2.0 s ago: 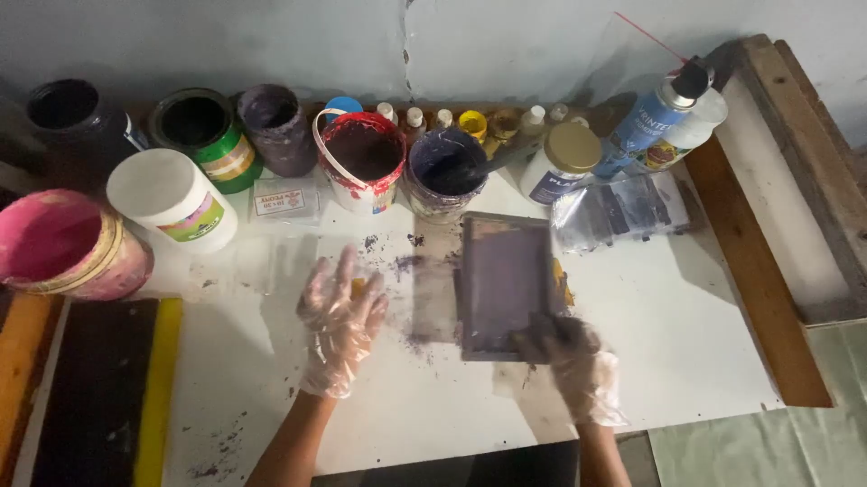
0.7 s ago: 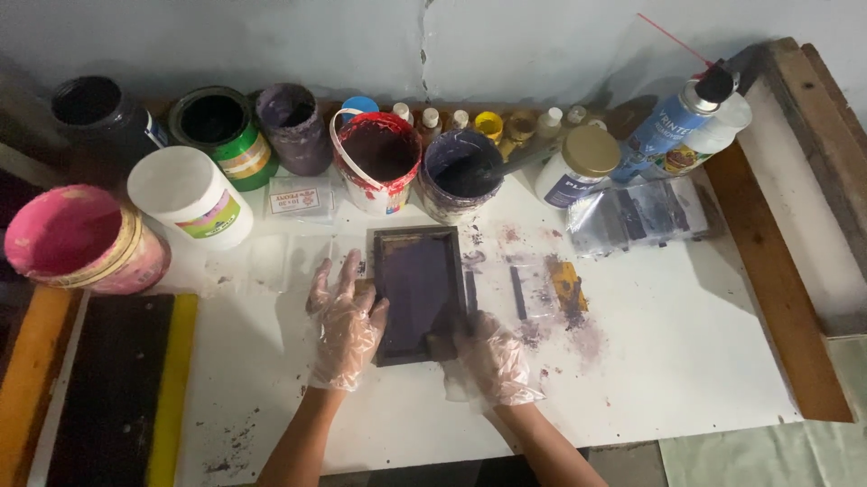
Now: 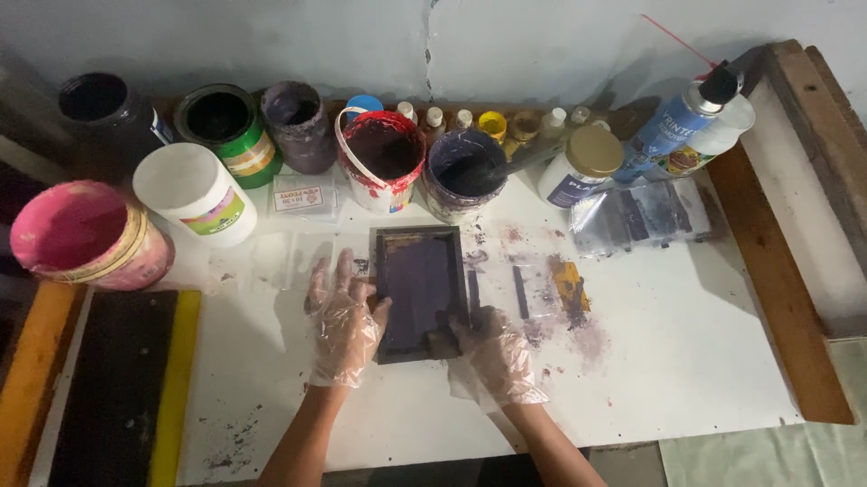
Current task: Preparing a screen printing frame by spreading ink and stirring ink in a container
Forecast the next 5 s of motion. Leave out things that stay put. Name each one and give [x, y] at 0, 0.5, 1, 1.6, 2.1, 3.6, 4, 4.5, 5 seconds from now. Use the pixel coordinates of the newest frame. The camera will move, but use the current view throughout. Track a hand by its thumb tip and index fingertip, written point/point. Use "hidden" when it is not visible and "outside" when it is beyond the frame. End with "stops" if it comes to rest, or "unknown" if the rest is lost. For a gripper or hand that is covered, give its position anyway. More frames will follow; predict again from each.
small dark squeegee: [443, 344] [445, 344] [449, 344] [460, 337] [429, 338] [436, 318] [421, 336] [433, 320] [434, 302]
left hand: [388, 300]/[373, 289] [392, 301]/[369, 283] [424, 367]/[390, 273] stops
right hand: [462, 319]/[470, 311] [481, 328]/[507, 304] [443, 353]/[431, 339] [475, 325]/[473, 331] [419, 337]/[428, 347] [432, 327]/[428, 325] [406, 345]/[404, 347] [425, 334]/[424, 327] [434, 313]/[428, 296]

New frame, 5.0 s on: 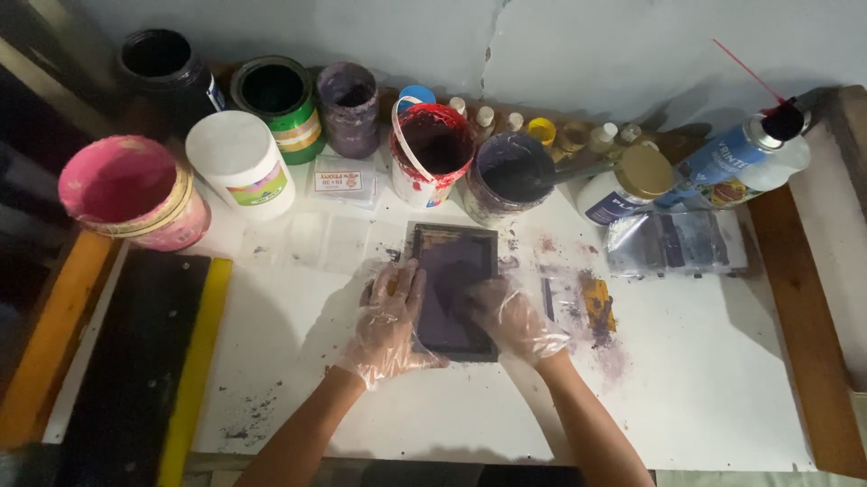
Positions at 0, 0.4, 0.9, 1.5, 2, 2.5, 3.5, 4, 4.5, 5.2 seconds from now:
small dark squeegee: [465, 304] [459, 313] [451, 321] [448, 305] [452, 291] [451, 284] [448, 255] [472, 252] [467, 279] [453, 296]
right hand: [466, 316]/[460, 298] [451, 325]/[450, 314] [441, 333]/[445, 334] [443, 312]/[450, 304] [433, 295]/[448, 299] [436, 291]/[446, 294] [444, 260]/[463, 261] [456, 256]/[462, 248] [462, 300]/[466, 283] [440, 302]/[454, 297]

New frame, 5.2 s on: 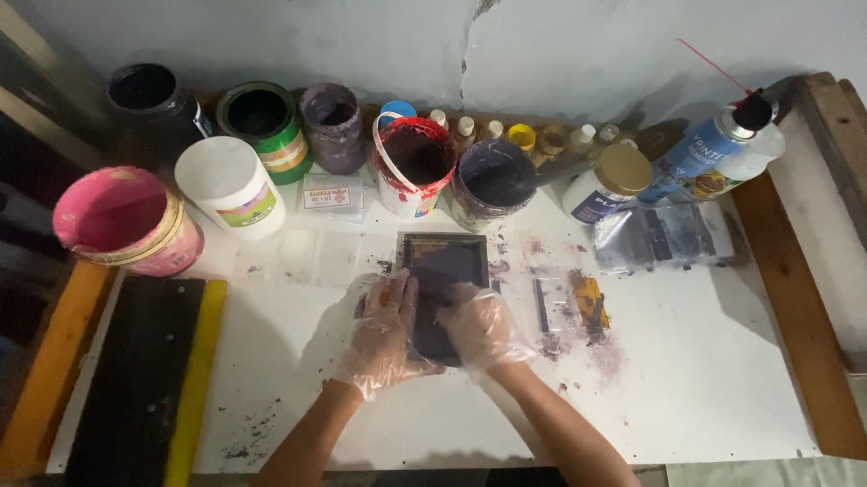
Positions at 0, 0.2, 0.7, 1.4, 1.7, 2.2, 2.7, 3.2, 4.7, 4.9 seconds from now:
small dark squeegee: [444, 302] [464, 266] [463, 321] [460, 257] [469, 256] [478, 332] [459, 257] [461, 269] [463, 304] [466, 334]
right hand: [431, 309]/[445, 303] [446, 273]/[453, 265] [451, 322]/[457, 317] [430, 248]/[448, 253] [442, 265]/[450, 269] [471, 333]/[466, 337] [457, 268]/[460, 256] [452, 278]/[474, 261] [464, 290]/[484, 277] [476, 310]/[492, 301]

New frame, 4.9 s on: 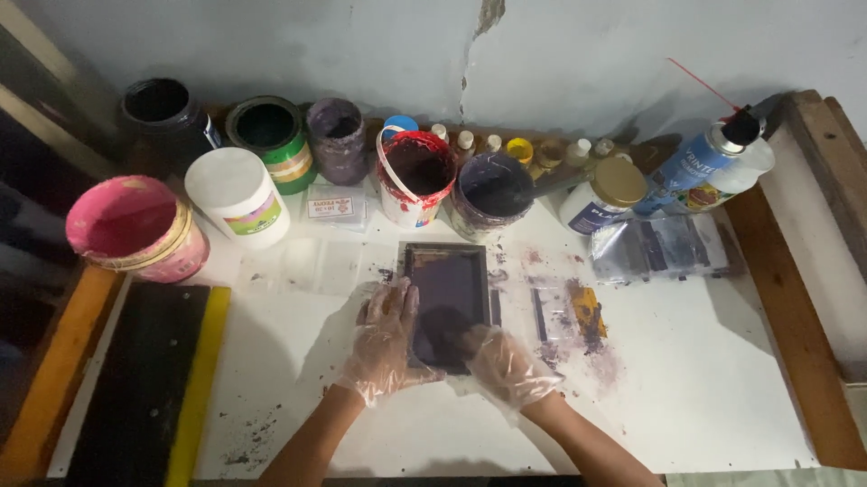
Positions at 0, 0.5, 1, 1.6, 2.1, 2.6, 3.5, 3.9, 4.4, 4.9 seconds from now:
small dark squeegee: [465, 342] [461, 269] [458, 339] [467, 268] [471, 346] [478, 275] [480, 271] [483, 302] [483, 351] [466, 270]
right hand: [475, 318]/[491, 309] [445, 271]/[457, 272] [481, 316]/[491, 310] [487, 266]/[491, 257] [499, 329]/[507, 316] [499, 275]/[503, 267] [504, 245]/[509, 236] [492, 284]/[496, 275] [479, 342]/[482, 331] [449, 275]/[459, 266]

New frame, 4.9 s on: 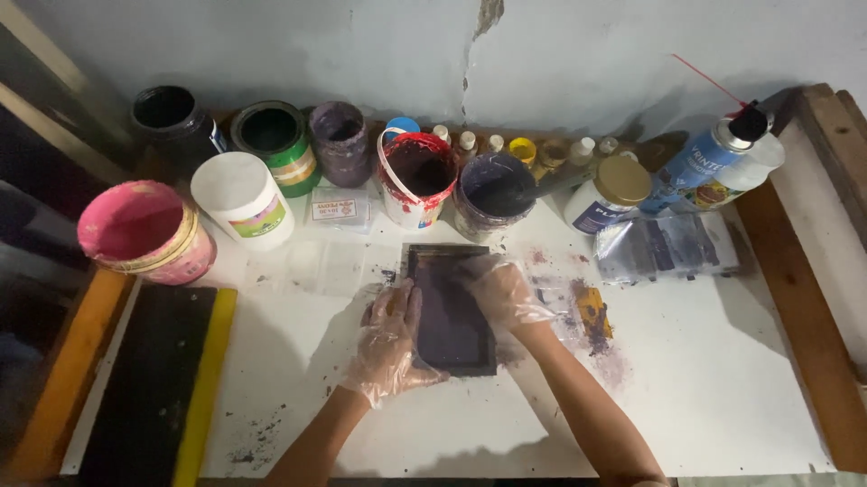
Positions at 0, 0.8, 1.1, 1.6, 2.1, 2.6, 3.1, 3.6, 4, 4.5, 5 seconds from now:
small dark squeegee: [469, 271] [479, 337] [471, 261] [465, 332] [477, 266] [468, 327] [478, 355] [468, 361] stops
left hand: [444, 378]/[415, 292] [440, 378]/[415, 292] [442, 379]/[416, 292] [443, 378]/[416, 290] [440, 376]/[414, 290] [441, 375]/[414, 288] [447, 376]/[415, 287] [428, 337]/[401, 269] [418, 328]/[389, 331] [423, 330]/[393, 330] [416, 326]/[395, 341]
right hand: [452, 276]/[462, 267] [456, 317]/[468, 311] [443, 265]/[469, 251] [460, 293]/[472, 290] [458, 348]/[459, 355] [468, 350]/[468, 346] [473, 366]/[470, 349] [476, 347]/[481, 314] [613, 293]/[596, 296] [582, 292]/[594, 276] [567, 297]/[566, 298]

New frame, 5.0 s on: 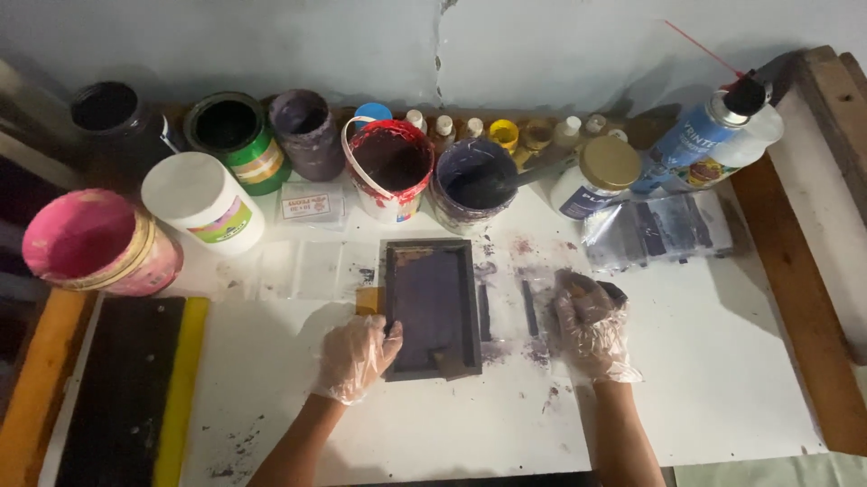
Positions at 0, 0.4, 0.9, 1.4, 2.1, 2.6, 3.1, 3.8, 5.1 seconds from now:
small ink-stained screen printing frame: [431, 308] [430, 306] [428, 301] [424, 300] [423, 310] [390, 321] [230, 420] [137, 468] [145, 465]
small dark squeegee: [450, 363] [450, 361] [446, 361] [441, 361] [435, 375] [401, 390] outside outside hidden
left hand: [400, 326]/[379, 343] [397, 325]/[377, 339] [390, 320]/[372, 336] [387, 321]/[367, 336] [382, 326]/[362, 339] [346, 339]/[334, 331] [187, 442]/[170, 464] [93, 483]/outside [378, 344]/[378, 323]
right hand: [555, 292]/[555, 292] [548, 288]/[554, 279] [549, 292]/[549, 297] [563, 293]/[557, 297] [594, 296]/[585, 306] [440, 385]/[434, 355] [302, 472]/[308, 465] outside [541, 288]/[543, 313]

